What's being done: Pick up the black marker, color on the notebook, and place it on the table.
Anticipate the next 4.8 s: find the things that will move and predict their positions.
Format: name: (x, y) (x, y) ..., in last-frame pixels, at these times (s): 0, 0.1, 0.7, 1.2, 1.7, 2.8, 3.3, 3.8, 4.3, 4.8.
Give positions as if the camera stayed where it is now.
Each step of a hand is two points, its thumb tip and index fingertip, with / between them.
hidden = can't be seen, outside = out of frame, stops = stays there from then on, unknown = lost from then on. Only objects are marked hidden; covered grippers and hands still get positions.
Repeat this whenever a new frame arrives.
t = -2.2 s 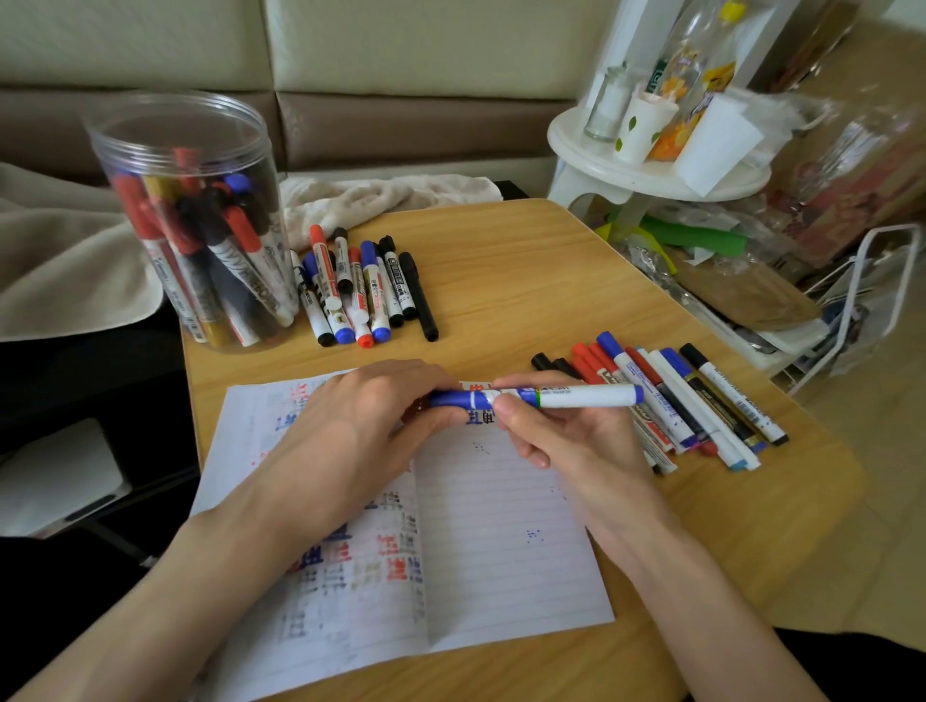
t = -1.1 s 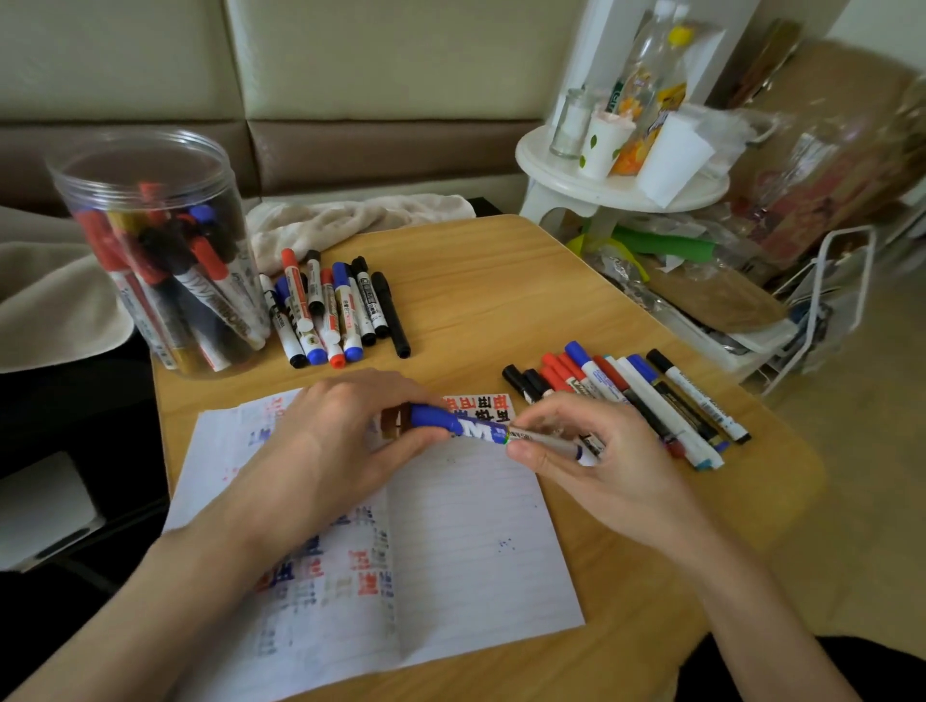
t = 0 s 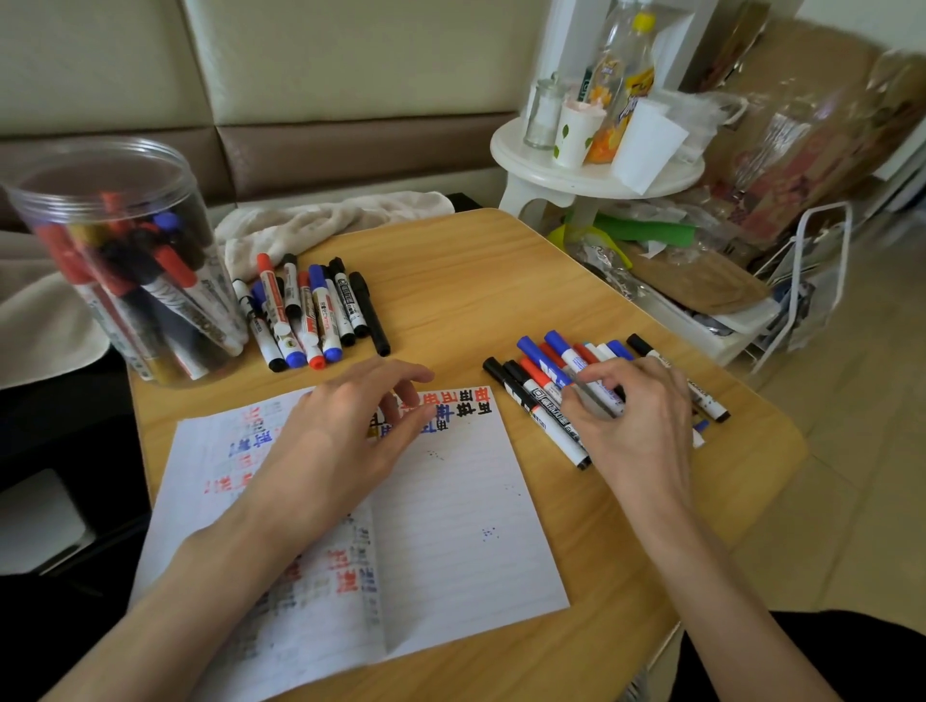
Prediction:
all-black marker: (369, 313) (369, 313) (369, 313) (439, 319) (494, 383) (548, 367) (515, 383) stops
left hand: (434, 410)/(436, 377) (428, 411)/(432, 378) (381, 418)/(364, 387) (389, 412)/(371, 361) (435, 408)/(436, 402) (426, 464)/(432, 453) (420, 461)/(422, 455) stops
right hand: (566, 394)/(583, 377) (557, 390)/(575, 373) (364, 344)/(393, 325) (457, 296)/(468, 294) (515, 358)/(505, 369) (515, 372)/(519, 362) (476, 396)/(482, 383) (479, 395)/(485, 385) (477, 399)/(483, 386) (475, 403)/(483, 391)

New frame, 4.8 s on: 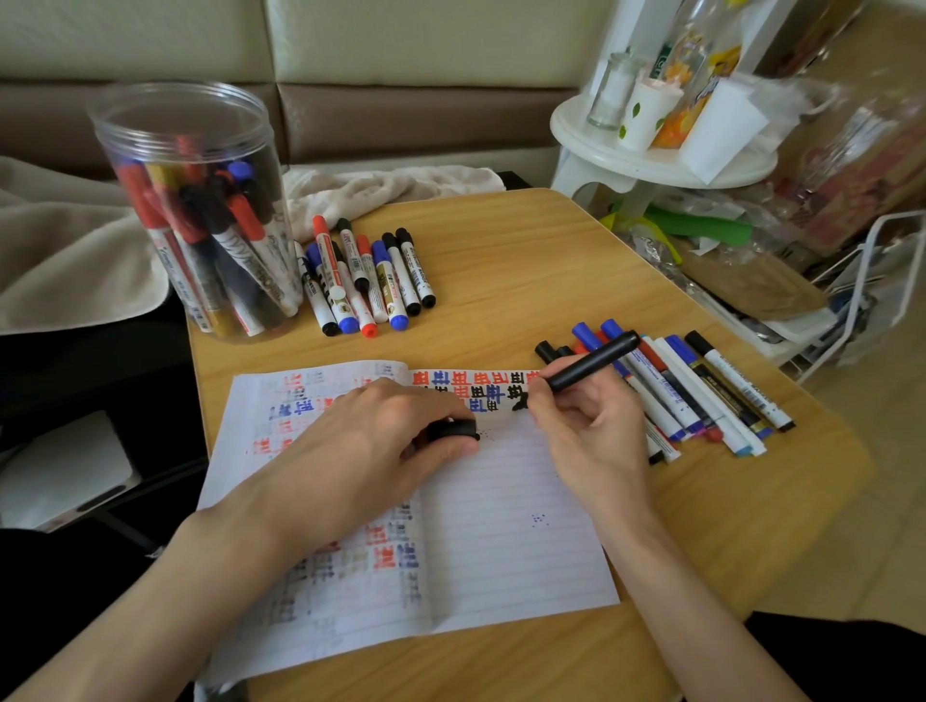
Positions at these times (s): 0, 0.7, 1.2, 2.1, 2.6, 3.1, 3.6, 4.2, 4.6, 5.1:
all-black marker: (577, 371) (574, 371) (575, 373) (582, 369) (574, 367) (529, 385) (518, 383) (528, 408) (676, 360) (693, 374)
left hand: (481, 435)/(476, 430) (482, 435)/(477, 430) (482, 435)/(477, 430) (478, 435)/(483, 406) (476, 429)/(472, 404) (474, 414)/(476, 394) (456, 401)/(470, 380) (468, 398)/(483, 369) (489, 378)/(500, 316) (508, 376)/(522, 342)
right hand: (530, 385)/(540, 374) (529, 382)/(533, 371) (531, 383)/(536, 374) (535, 379)/(543, 369) (533, 376)/(532, 369) (505, 391)/(494, 382) (550, 379)/(527, 373) (527, 434)/(524, 411) (657, 373)/(665, 371) (694, 378)/(694, 384)

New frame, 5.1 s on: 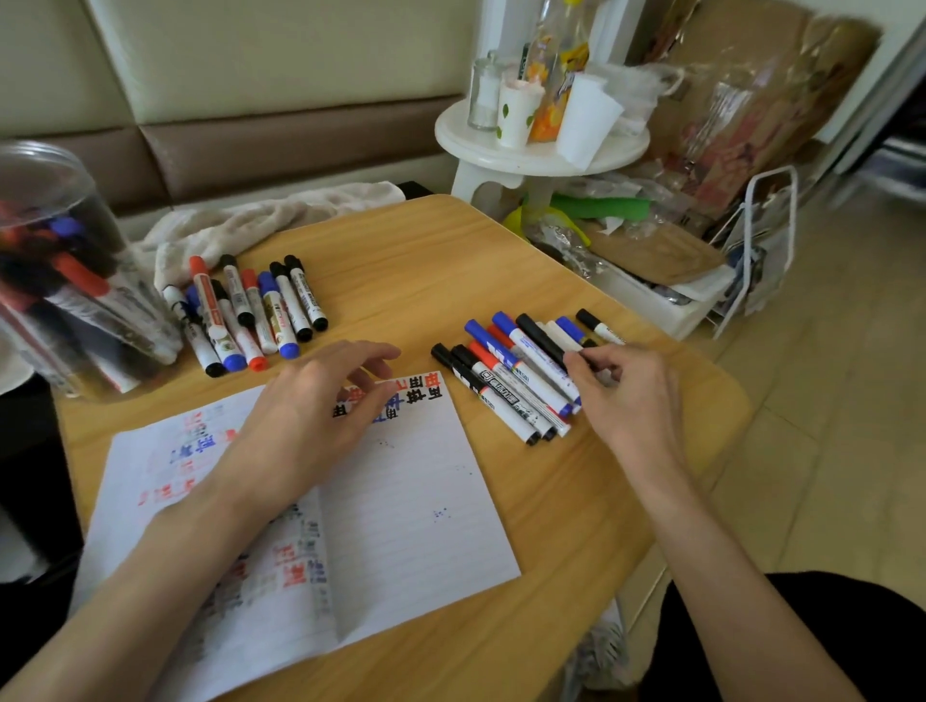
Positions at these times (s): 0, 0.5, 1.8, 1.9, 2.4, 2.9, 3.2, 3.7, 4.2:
white marker with black cap and bold print: (305, 292) (305, 292) (355, 315) (385, 326) (421, 366) (527, 321) (478, 357) (458, 363) (457, 371)
left hand: (390, 385)/(401, 349) (346, 383)/(358, 348) (282, 386)/(292, 347) (293, 387)/(296, 335) (361, 398)/(365, 397) (309, 396)/(326, 408) (343, 442)/(351, 430) (327, 486)/(344, 462) (336, 463)/(348, 451)
right hand: (576, 353)/(580, 359) (467, 343)/(476, 330) (356, 306)/(371, 304) (386, 291)/(398, 297) (406, 355)/(404, 381) (500, 314)/(486, 324) (442, 362)/(437, 354) (421, 371)/(425, 368) (415, 383)/(426, 377)

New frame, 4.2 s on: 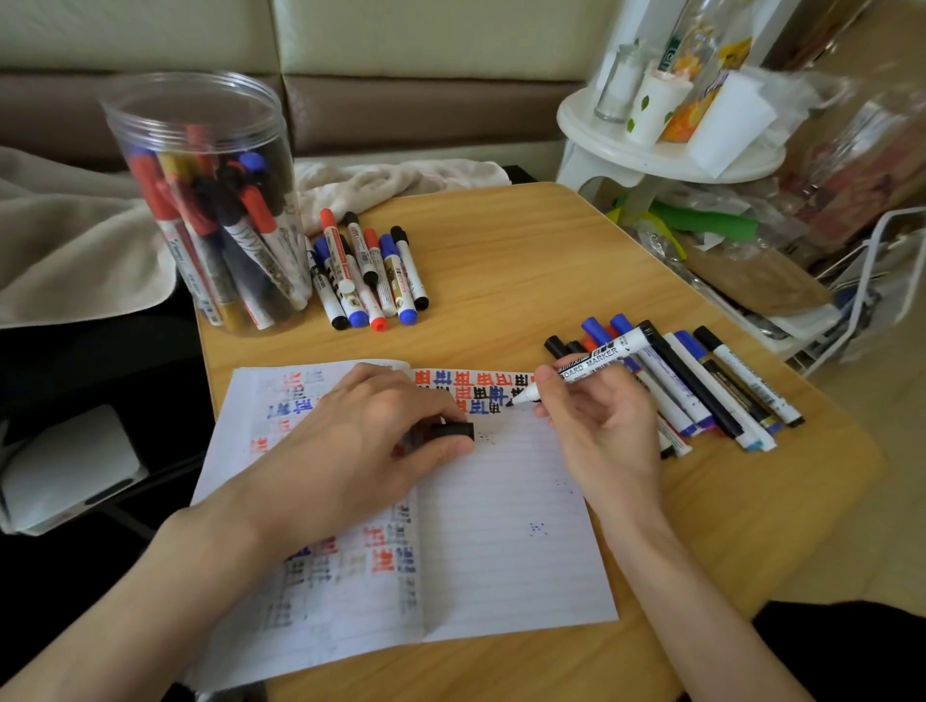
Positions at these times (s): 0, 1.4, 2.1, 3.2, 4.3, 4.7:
white marker with black cap and bold print: (582, 368) (589, 378) (594, 383) (589, 384) (600, 376) (575, 376)
left hand: (475, 439)/(473, 429) (476, 430)/(468, 424) (477, 431)/(470, 424) (478, 428)/(473, 422) (482, 432)/(476, 414) (486, 431)/(472, 396)
right hand: (542, 373)/(551, 369) (540, 386)/(552, 375) (544, 401)/(554, 385) (544, 405)/(548, 385) (555, 384)/(564, 371) (541, 383)/(540, 368)

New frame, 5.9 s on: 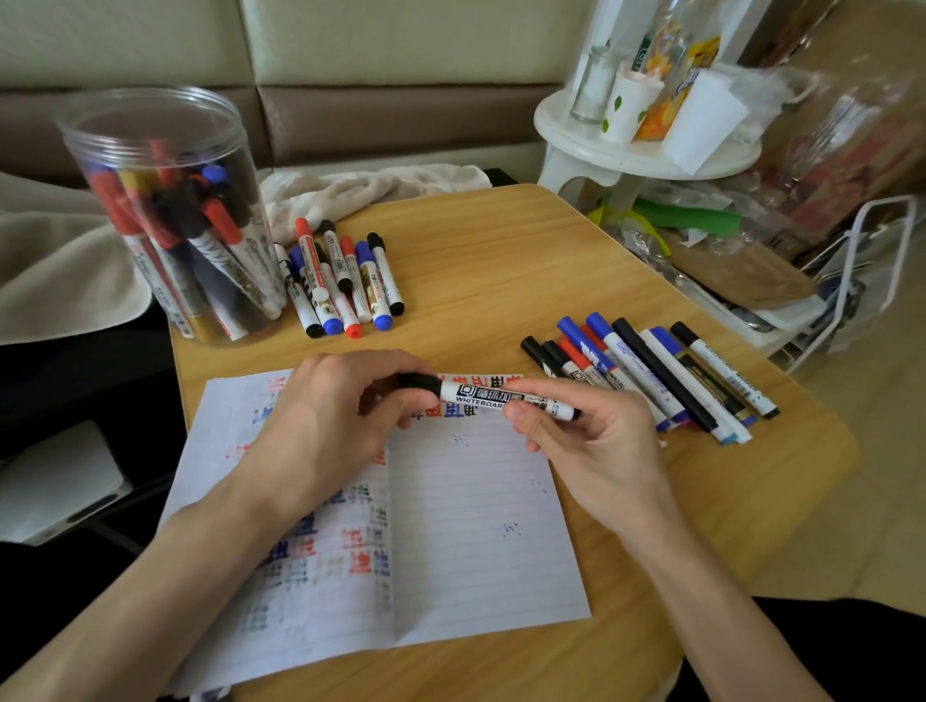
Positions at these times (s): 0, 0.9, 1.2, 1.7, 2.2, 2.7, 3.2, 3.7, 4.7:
white marker with black cap and bold print: (489, 397) (680, 362) (672, 364) (679, 374) stops
white marker with black cap: (386, 274) (386, 274) (386, 274) (386, 274) (386, 274) (400, 296) (437, 300) (487, 335) (636, 325)
left hand: (436, 393)/(442, 384) (505, 386)/(509, 356) (491, 382)/(503, 356) (431, 361)/(441, 338) (364, 358)/(376, 330) (370, 352)/(384, 325) (374, 357)/(386, 330) (429, 370)/(426, 325) (424, 372)/(413, 406)
right hand: (511, 409)/(515, 378) (694, 372)/(695, 371) (696, 370)/(695, 366) (511, 345)/(516, 335) (416, 317)/(393, 288) (399, 313)/(424, 305) (450, 313)/(460, 302) (533, 328)/(528, 332) (610, 317)/(593, 313)

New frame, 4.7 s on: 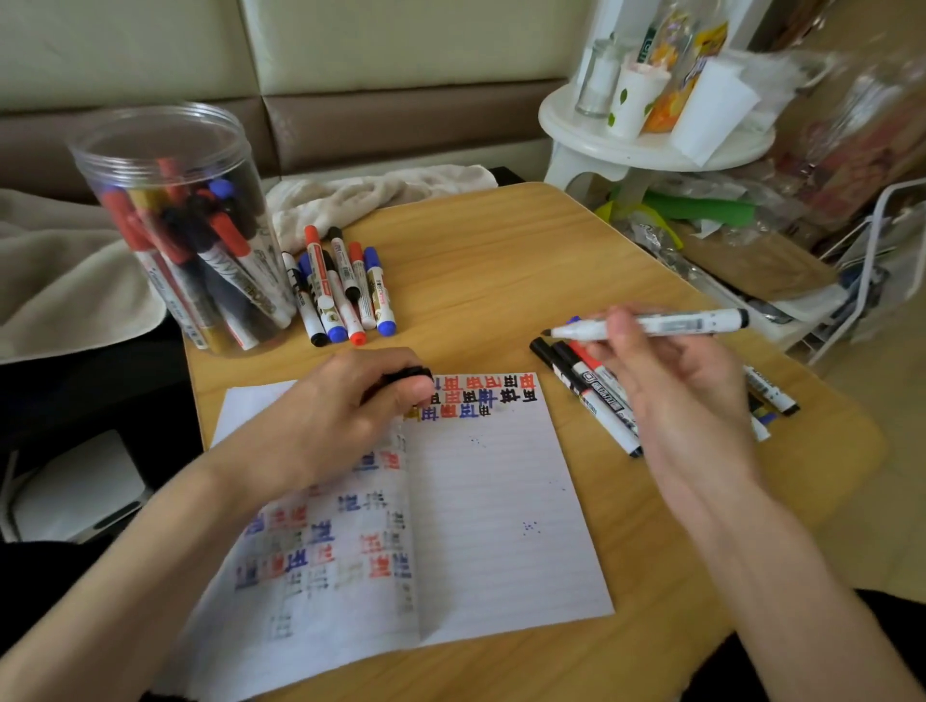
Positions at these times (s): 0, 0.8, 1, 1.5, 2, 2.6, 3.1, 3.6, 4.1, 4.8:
white marker with black cap: (647, 326) (584, 370) (575, 374) (574, 374) (575, 375) (580, 373) (572, 373) (571, 379) (576, 375) (580, 375)
left hand: (432, 379)/(422, 413) (448, 415)/(448, 411) (446, 417)/(447, 416) (448, 417)/(447, 414) (447, 414)/(447, 412) (451, 408)/(439, 418) (448, 396)/(417, 427) (451, 402)/(424, 430) (450, 403)/(422, 429) (446, 408)/(446, 409)
right hand: (619, 319)/(602, 315) (537, 377)/(547, 371) (530, 381)/(539, 376) (529, 381)/(540, 376) (531, 385)/(541, 378) (533, 386)/(545, 378) (526, 383)/(534, 377) (523, 389)/(532, 383) (529, 384)/(536, 377) (532, 389)/(540, 379)

